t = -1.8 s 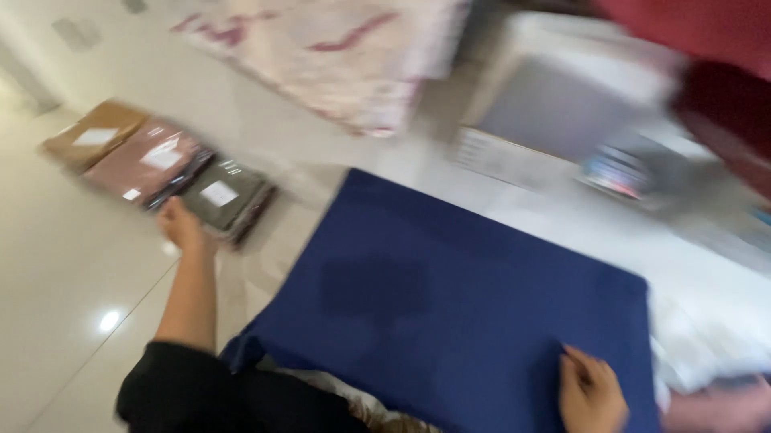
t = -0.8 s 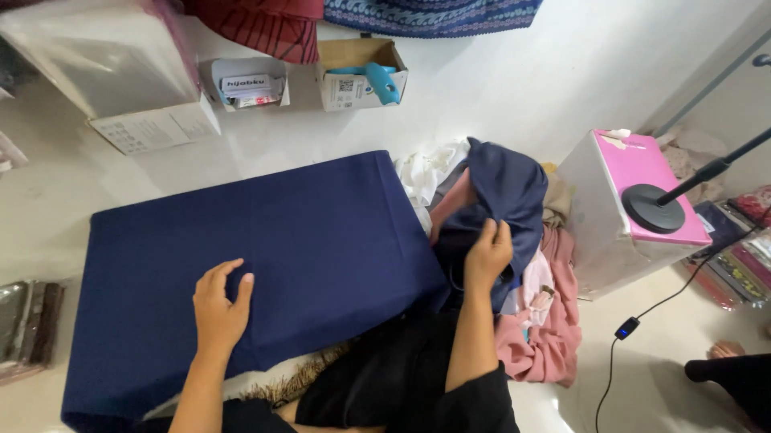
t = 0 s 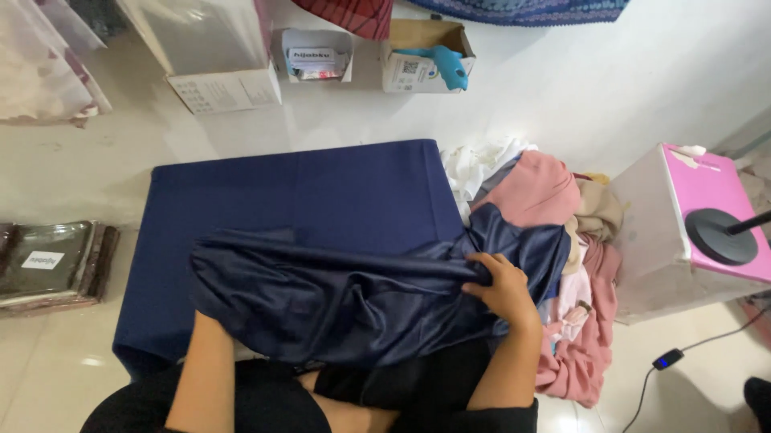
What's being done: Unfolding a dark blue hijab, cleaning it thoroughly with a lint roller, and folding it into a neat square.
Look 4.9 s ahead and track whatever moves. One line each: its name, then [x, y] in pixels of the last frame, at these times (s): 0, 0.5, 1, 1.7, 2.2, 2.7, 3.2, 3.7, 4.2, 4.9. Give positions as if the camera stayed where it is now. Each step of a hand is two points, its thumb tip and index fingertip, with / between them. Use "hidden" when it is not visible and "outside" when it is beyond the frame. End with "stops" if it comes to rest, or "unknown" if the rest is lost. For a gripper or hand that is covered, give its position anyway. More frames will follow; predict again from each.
dark blue satin hijab: [367, 301] [334, 305] [346, 307] [348, 325] [361, 327] [352, 309] [345, 317] [348, 331] [364, 323] [361, 325]
left hand: [232, 247]/[233, 222] [113, 284]/[85, 250] [325, 293]/[313, 249] [266, 294]/[272, 302] [241, 322]/[239, 319] [187, 315]/[187, 325] [188, 321]/[185, 326] [193, 315]/[189, 316] [161, 250]/[157, 258] [192, 260]/[187, 248]
right hand: [460, 290]/[471, 258] [356, 326]/[347, 321] [379, 286]/[372, 285] [420, 278]/[419, 256] [471, 251]/[476, 246] [505, 243]/[508, 238] [541, 244]/[544, 241] [543, 249]/[543, 236] [521, 245]/[521, 234] [429, 257]/[434, 256]

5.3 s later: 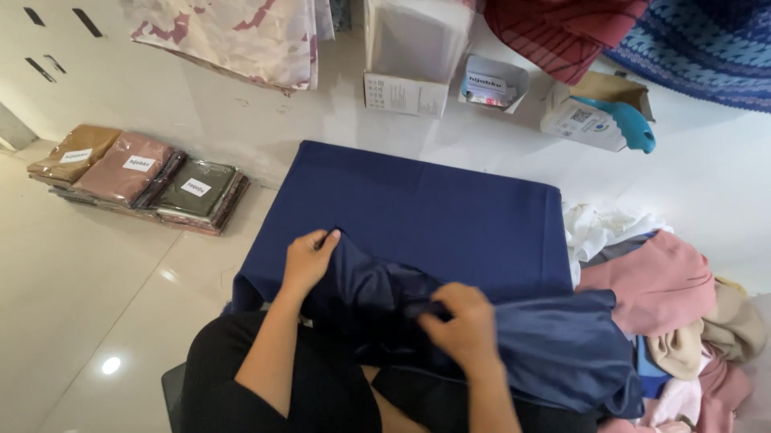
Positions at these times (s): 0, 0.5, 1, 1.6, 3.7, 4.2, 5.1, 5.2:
dark blue satin hijab: [506, 331] [491, 327] [488, 322] [485, 328] [314, 346] [429, 371] [284, 341] [274, 343]
left hand: [335, 235]/[331, 254] [374, 269]/[382, 279] [399, 281]/[406, 272] [377, 281]/[393, 278] [33, 213]/[55, 205] [439, 327]/[435, 314] [193, 275]/[186, 268] [188, 291]/[179, 284]
right hand: [427, 313]/[435, 304] [400, 291]/[397, 267] [408, 274]/[409, 271] [395, 291]/[391, 285] [567, 303]/[572, 270] [481, 329]/[479, 301] outside/[381, 431] [364, 415]/[365, 408]

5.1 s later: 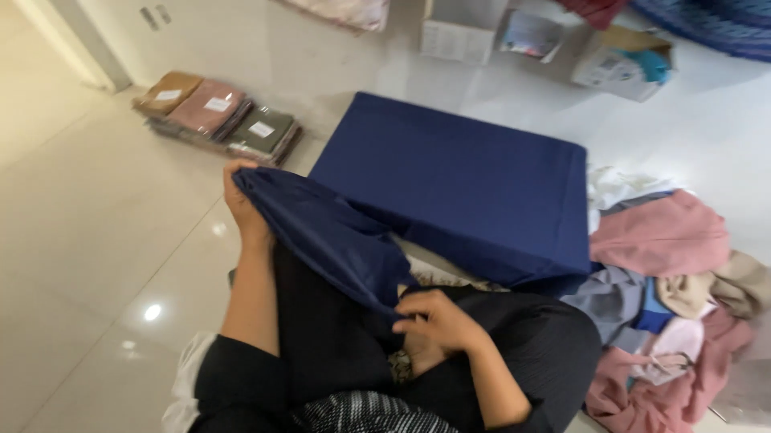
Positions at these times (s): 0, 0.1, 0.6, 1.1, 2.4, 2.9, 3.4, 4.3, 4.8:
dark blue satin hijab: [331, 235] [322, 239] [288, 246] [403, 206] [432, 235] [426, 222] [413, 214] [411, 213] [418, 224]
left hand: [265, 174]/[262, 165] [260, 187]/[255, 178] [240, 197]/[228, 187] [298, 147]/[309, 143] [366, 187]/[358, 194] [361, 179]/[355, 180] [356, 176]/[351, 183] [349, 179]/[348, 185] [356, 178]/[353, 176]
right hand: [396, 326]/[402, 321] [388, 311]/[389, 307] [329, 254]/[325, 252] [503, 182]/[503, 186] [501, 215]/[497, 212] [494, 164]/[491, 158] [475, 147]/[477, 135] [472, 148]/[479, 144] [518, 150]/[524, 147]

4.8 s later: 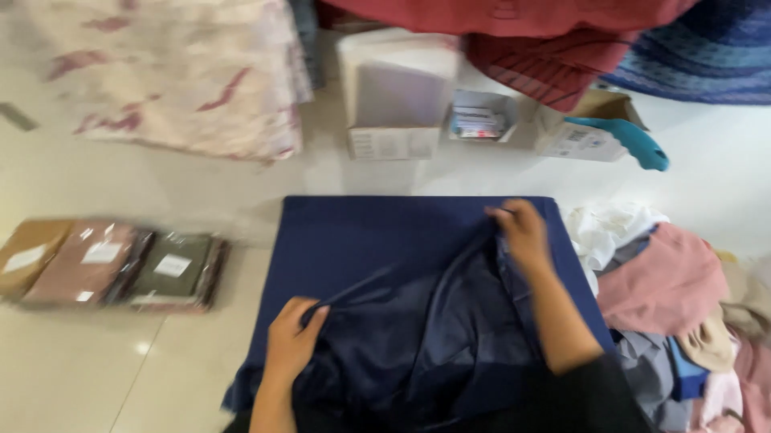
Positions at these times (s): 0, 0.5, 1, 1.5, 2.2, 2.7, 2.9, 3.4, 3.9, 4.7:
dark blue satin hijab: [416, 343] [485, 372] [406, 421] [388, 416] outside outside [464, 408] [460, 398] [517, 339] [490, 314]
left hand: [326, 309]/[321, 305] [362, 330]/[354, 324] [293, 347]/[283, 348] outside/[397, 420] outside/[442, 337] outside/[415, 414] outside/[330, 423] [187, 376]/[177, 342] outside [268, 99]/[253, 124]
right hand: [499, 216]/[505, 211] [701, 333]/[723, 333] [437, 416]/[442, 385] [416, 395]/[411, 373] [462, 429]/[454, 418] [518, 371]/[500, 377] [617, 334]/[605, 330] outside outside [725, 154]/[720, 158]

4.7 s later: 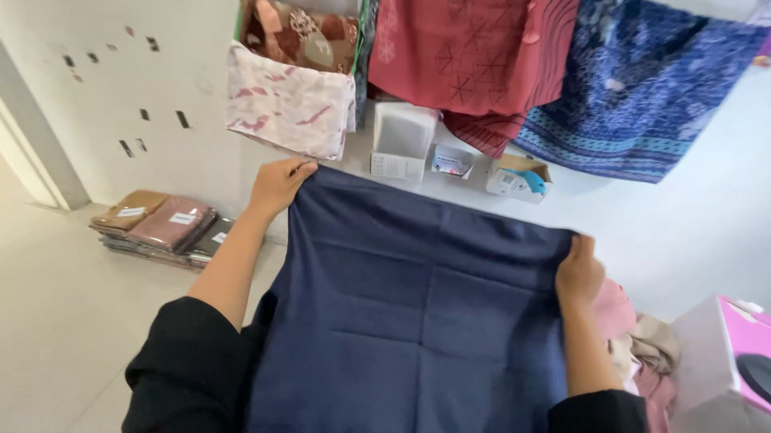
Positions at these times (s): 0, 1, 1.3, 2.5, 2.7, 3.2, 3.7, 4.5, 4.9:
dark blue satin hijab: [422, 313] [407, 292] [398, 295] [400, 318] [400, 317] [394, 309] [402, 303] stops
teal lint roller: [531, 180] [531, 180] [531, 180] [531, 180] [531, 180] [531, 180] [531, 180] [524, 172] [372, 304]
left hand: [319, 167]/[307, 178] [339, 220]/[331, 219] [377, 257]/[374, 240] [291, 317]/[287, 320] [302, 323]/[286, 318] [276, 316]/[273, 303] [345, 293]/[338, 275] [326, 294]/[313, 271] [313, 290]/[308, 276]
right hand: [577, 239]/[578, 243] [497, 256]/[509, 253] [427, 273]/[430, 255] [467, 313]/[479, 300] [468, 312]/[480, 299] [467, 310]/[475, 297] [499, 324]/[513, 309] [538, 199]/[542, 182] [392, 332]/[390, 309]

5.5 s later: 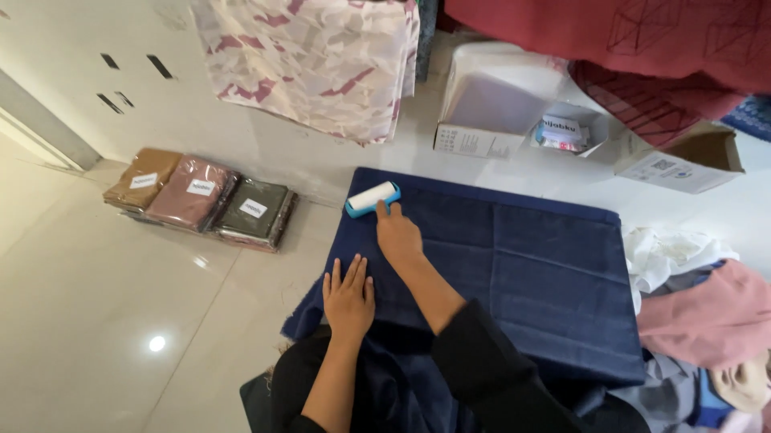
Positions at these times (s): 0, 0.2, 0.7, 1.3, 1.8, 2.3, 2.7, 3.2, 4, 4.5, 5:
teal lint roller: [373, 202] [415, 260] [466, 266] [475, 287] [522, 265] [525, 281] [580, 324] [561, 241] [608, 254] [622, 335] [617, 307]
right hand: [387, 222]/[385, 204] [429, 287]/[426, 264] [477, 297]/[481, 270] [489, 324]/[493, 294] [534, 294]/[539, 273] [538, 320]/[548, 291] [597, 361]/[609, 332] [570, 270]/[581, 250] [618, 280]/[635, 261] [635, 379]/[652, 350] [634, 339]/[651, 316]

